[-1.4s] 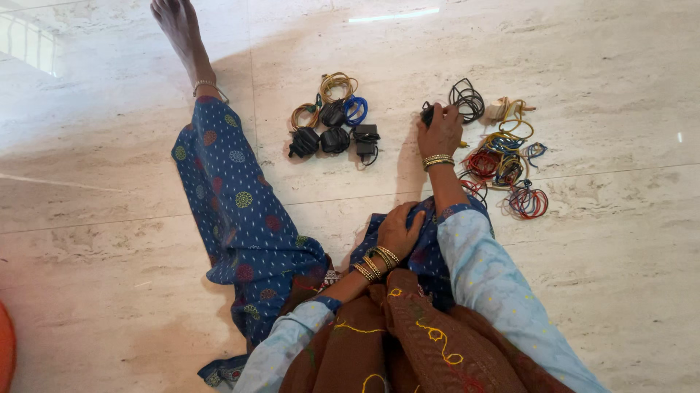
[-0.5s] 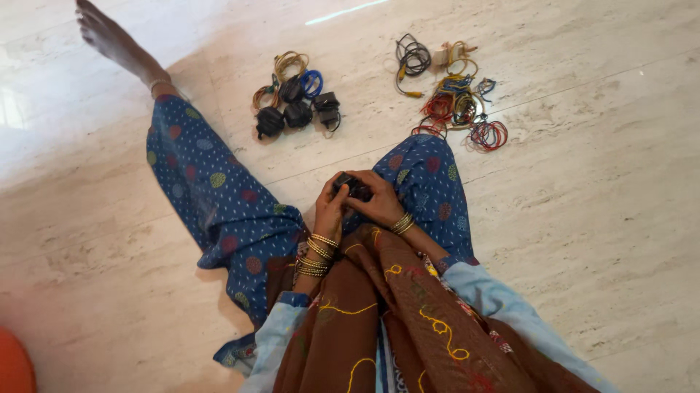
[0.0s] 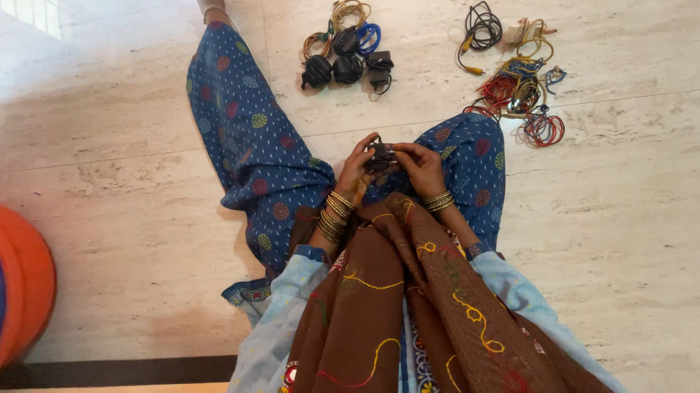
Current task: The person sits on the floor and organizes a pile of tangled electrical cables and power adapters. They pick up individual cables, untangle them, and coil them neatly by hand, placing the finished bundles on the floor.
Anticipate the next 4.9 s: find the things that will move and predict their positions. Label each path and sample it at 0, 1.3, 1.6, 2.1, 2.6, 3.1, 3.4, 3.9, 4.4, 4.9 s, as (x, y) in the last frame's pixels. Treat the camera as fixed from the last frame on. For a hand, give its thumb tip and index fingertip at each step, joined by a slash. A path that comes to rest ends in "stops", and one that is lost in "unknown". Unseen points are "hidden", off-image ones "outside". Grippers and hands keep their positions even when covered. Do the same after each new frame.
black power adapter with thin cord: (380, 157) (379, 157) (379, 158) (379, 155) (375, 149) (368, 155) (370, 158) (366, 155) (371, 153) (372, 153)
left hand: (371, 150)/(376, 135) (378, 156)/(375, 152) (377, 158)/(374, 152) (386, 163)/(376, 151) (363, 143)/(374, 137) (356, 141)/(370, 142) (375, 148)/(375, 146) (377, 154)/(369, 144) (371, 145)/(374, 143) (381, 155)/(382, 140)
right hand: (398, 155)/(394, 146) (388, 160)/(387, 148) (391, 161)/(386, 150) (396, 155)/(392, 148) (418, 137)/(414, 132) (423, 135)/(416, 130) (434, 132)/(426, 127) (483, 128)/(476, 120) (524, 131)/(519, 121) (569, 135)/(563, 127)

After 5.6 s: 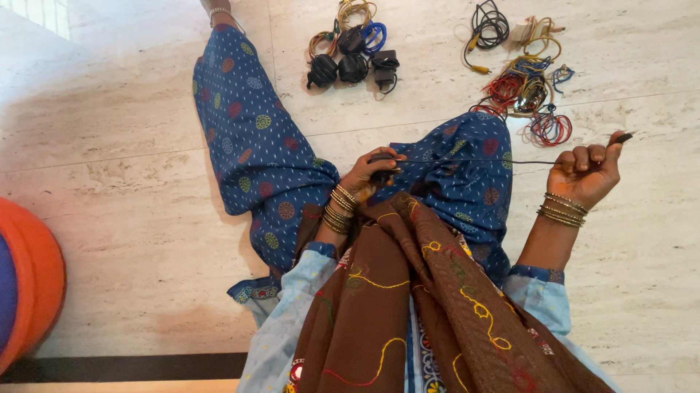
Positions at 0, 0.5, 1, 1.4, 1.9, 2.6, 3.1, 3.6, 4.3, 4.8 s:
black power adapter with thin cord: (381, 170) (379, 165) (378, 165) (381, 162) (378, 163) (376, 168) (369, 162) (369, 163) (374, 152) (377, 153)
left hand: (393, 162)/(396, 154) (388, 162)/(390, 149) (384, 159)/(391, 147) (375, 147)/(393, 144) (372, 148)/(389, 142) (376, 151)/(386, 150) (370, 148)/(380, 141) (369, 147)/(378, 143) (373, 150)/(378, 137) (376, 150)/(383, 139)
right hand: (623, 145)/(622, 135) (661, 160)/(660, 147) (656, 172)/(654, 163) (581, 150)/(617, 140) (402, 176)/(399, 163) (438, 151)/(438, 147) (509, 136)/(506, 135) (597, 136)/(590, 137) (559, 140)/(583, 119) (395, 179)/(402, 132)

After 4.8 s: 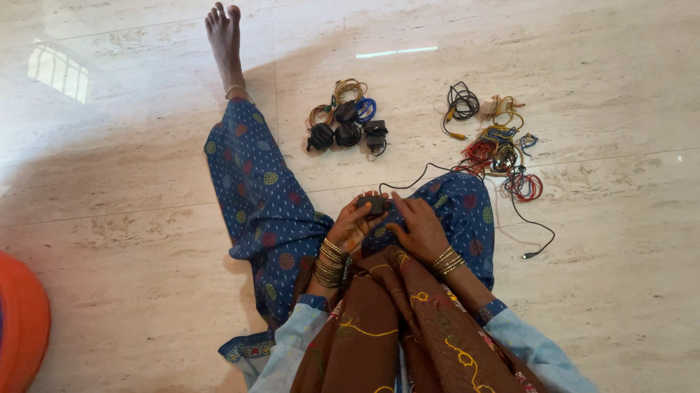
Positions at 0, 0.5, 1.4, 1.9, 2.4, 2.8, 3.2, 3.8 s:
black power adapter with thin cord: (371, 205) (360, 199) (306, 186) (259, 192) (382, 218) (374, 223) (382, 260) (315, 253)
left hand: (369, 203)/(376, 192) (358, 195)/(361, 187) (308, 182)/(306, 172) (256, 186)/(250, 178) (383, 217)/(381, 199) (376, 220)/(377, 207) (389, 241)/(402, 244) (314, 231)/(322, 240)
right hand: (388, 228)/(393, 186) (413, 209)/(412, 200) (513, 189)/(510, 185) (540, 181)/(540, 178) (404, 231)/(406, 192) (415, 228)/(410, 222) (409, 240)/(407, 233) (444, 238)/(443, 236)

